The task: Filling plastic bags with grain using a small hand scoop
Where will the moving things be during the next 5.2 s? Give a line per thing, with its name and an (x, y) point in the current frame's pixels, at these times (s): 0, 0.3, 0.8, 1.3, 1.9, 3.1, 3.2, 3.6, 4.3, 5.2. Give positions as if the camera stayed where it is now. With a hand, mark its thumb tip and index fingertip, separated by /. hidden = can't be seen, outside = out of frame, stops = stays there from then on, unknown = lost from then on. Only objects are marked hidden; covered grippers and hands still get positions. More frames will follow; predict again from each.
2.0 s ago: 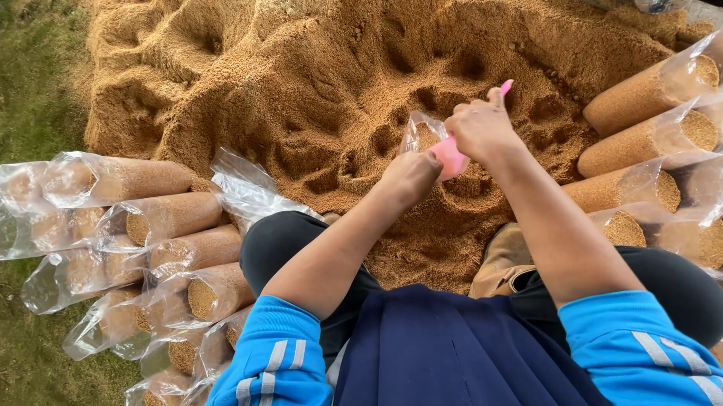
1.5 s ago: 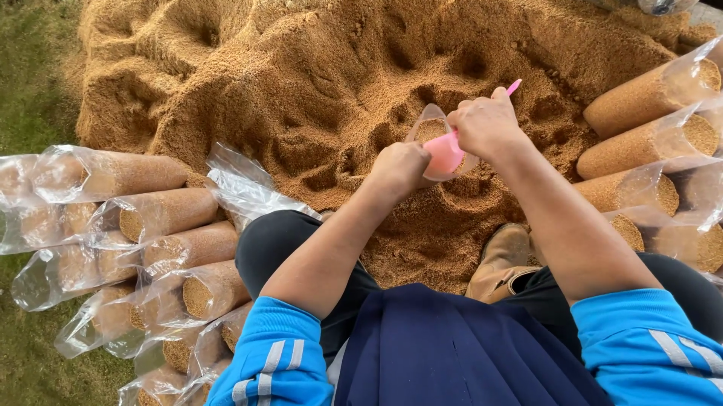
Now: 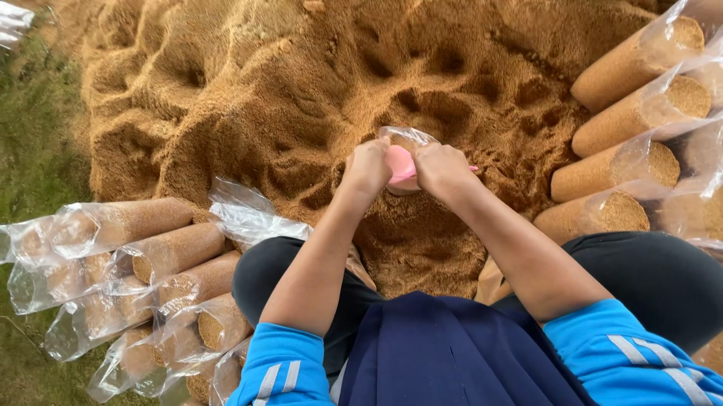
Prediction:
pink plastic scoop: (401, 165) (404, 153) (412, 150) (421, 169) (415, 144) (412, 162) (411, 163) (411, 167) (418, 164) (408, 95)
left hand: (381, 160)/(388, 144) (385, 162)/(386, 139) (383, 174)/(390, 143) (386, 165)/(393, 136) (389, 161)/(397, 141) (388, 156)/(395, 140) (386, 159)/(394, 143) (385, 157)/(394, 144) (384, 155)/(394, 141) (387, 122)/(395, 117)
right hand: (421, 163)/(427, 164) (423, 161)/(429, 162) (431, 155)/(438, 160) (440, 182)/(438, 175) (439, 158)/(447, 165) (425, 163)/(420, 162) (424, 159)/(418, 154) (427, 159)/(417, 153) (434, 143)/(423, 142) (435, 131)/(436, 122)

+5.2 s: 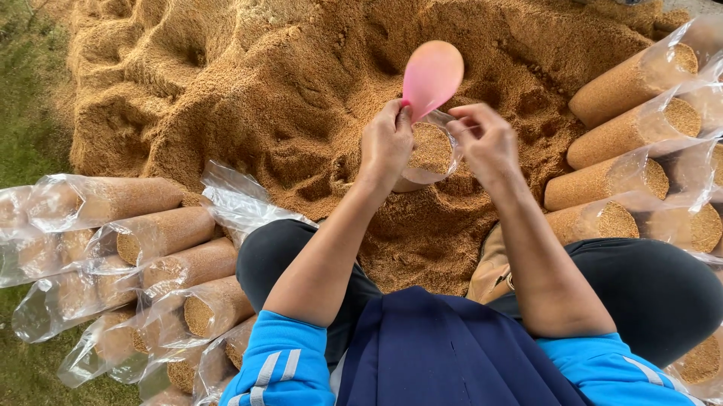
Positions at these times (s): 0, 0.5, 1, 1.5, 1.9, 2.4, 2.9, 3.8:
pink plastic scoop: (429, 83) (432, 156) (427, 167) (428, 157) (428, 145) (422, 139) (408, 164) (416, 110)
left hand: (407, 109)/(413, 105) (415, 160)/(421, 148) (408, 168)/(415, 155) (406, 161)/(412, 140) (405, 155)/(410, 129) (403, 146)/(402, 144) (382, 167)/(388, 150) (409, 133)/(393, 117)
right hand: (453, 122)/(454, 114) (463, 147)/(462, 132) (460, 149)/(456, 134) (459, 147)/(455, 134) (456, 148)/(453, 136) (458, 148)/(452, 138) (455, 148)/(450, 138) (456, 135)/(466, 111)

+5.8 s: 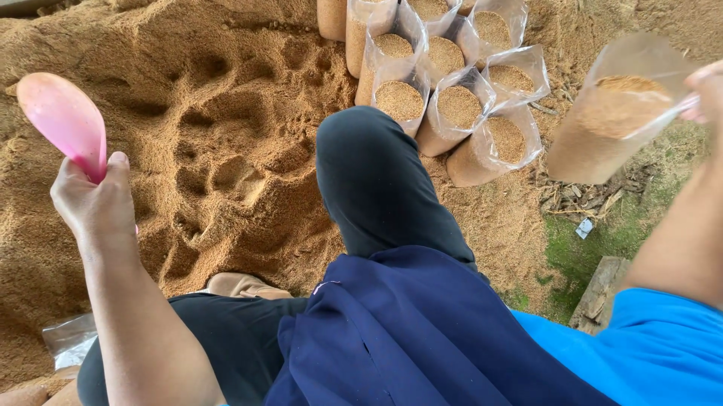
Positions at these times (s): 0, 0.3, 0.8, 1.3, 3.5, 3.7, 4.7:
pink plastic scoop: (68, 124) (70, 129) (75, 130) (93, 134) hidden (279, 144) (279, 144)
clear plastic bag: (616, 113) (561, 109) (557, 116) (561, 116) hidden hidden hidden
clear plastic bag: hidden hidden hidden hidden (73, 325) (23, 205) (181, 107)
left hand: (118, 161)/(112, 157) (116, 165)/(112, 165) (119, 167)/(115, 168) (127, 172)/(110, 161) (101, 320)/(101, 322) (78, 259)/(70, 262) (170, 135)/(158, 120)
right hand: (688, 85)/(678, 89) (613, 126)/(597, 117) (572, 136)/(571, 138) (575, 126)/(586, 131) unknown

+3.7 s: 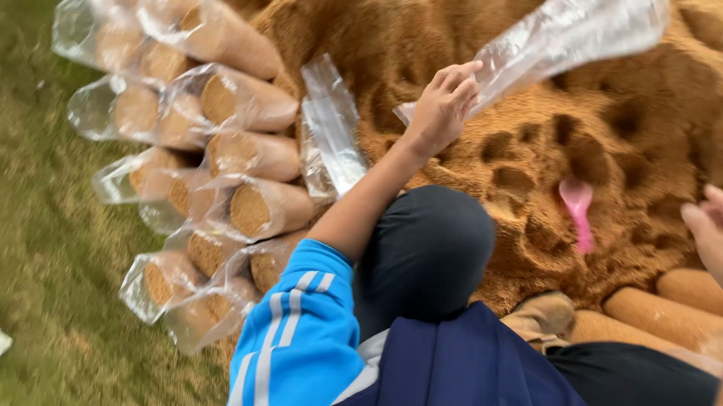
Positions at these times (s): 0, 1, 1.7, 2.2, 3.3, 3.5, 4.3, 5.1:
pink plastic scoop: (577, 205) (577, 205) (577, 205) (577, 205) (556, 196) (600, 200) (548, 242) (555, 227)
clear plastic bag: (554, 43) outside (621, 234) (702, 232) (644, 137) (645, 143) (572, 160) (512, 172)
left hand: (475, 96)/(474, 91) (678, 201)/(695, 181) (622, 184)/(613, 183) (650, 219)/(691, 236) (611, 167)/(626, 106) (607, 178)/(627, 112) (532, 177)/(586, 126) (519, 205)/(549, 171)
right hand: (693, 212)/(710, 191) outside (685, 243)/(676, 232) outside (550, 222)/(551, 222) (599, 221)/(595, 224) (552, 255)/(541, 257) (572, 238)/(571, 233)

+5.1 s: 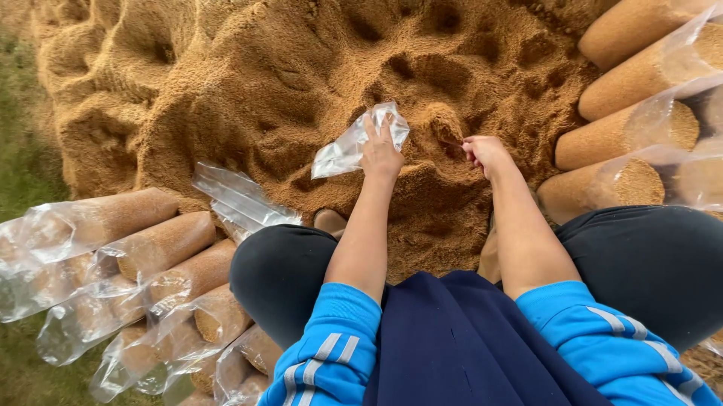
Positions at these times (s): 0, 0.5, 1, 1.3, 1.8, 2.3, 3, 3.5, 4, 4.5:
pink plastic scoop: (452, 143) (431, 135) (412, 117) (462, 104) (445, 150) (441, 108) (424, 71) (412, 95) (388, 52) (400, 55)
clear plastic bag: (357, 142) (378, 145) (375, 138) (379, 132) (366, 124) (363, 133) (352, 121) (320, 92) (317, 86) (321, 85)
left hand: (383, 159)/(383, 118) (410, 155)/(415, 114) (388, 148)/(378, 110) (382, 145)/(369, 105) (394, 130)/(379, 100) (406, 137)/(396, 104) (362, 121)/(346, 93) (318, 110)/(294, 89) (314, 104)/(287, 82) (317, 105)/(292, 83)
right hand: (465, 143)/(465, 138) (453, 153)/(444, 149) (447, 127)/(435, 126) (483, 131)/(479, 123) (451, 157)/(448, 153) (475, 129)/(473, 124) (457, 103)/(454, 95) (451, 100)/(446, 103) (433, 71)/(421, 65) (410, 126)/(406, 123)

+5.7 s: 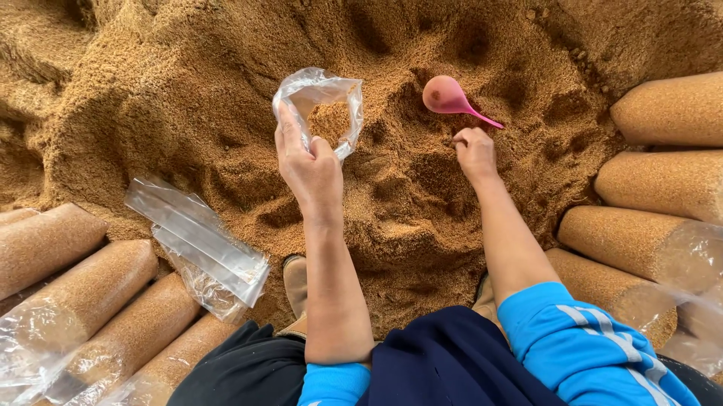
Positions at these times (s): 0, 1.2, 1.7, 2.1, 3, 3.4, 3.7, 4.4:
pink plastic scoop: (450, 98) (447, 99) (382, 97) (450, 97) (460, 166) (476, 260) (420, 223) (487, 157)
clear plastic bag: (322, 113) (318, 111) (304, 108) (339, 115) (346, 193) (367, 198) (365, 194) (360, 171)
left hand: (312, 142)/(276, 102) (307, 143)/(269, 102) (295, 140)/(254, 101) (324, 147)/(298, 99) (335, 179)/(327, 151) (391, 194)/(367, 155) (410, 201)/(388, 151) (386, 186)/(360, 135)
right hand: (459, 145)/(453, 140) (479, 124)/(474, 120) (420, 99)/(405, 104) (492, 105)/(498, 99) (493, 146)/(487, 134) (530, 162)/(522, 180) (467, 160)/(454, 144) (512, 141)/(510, 124)

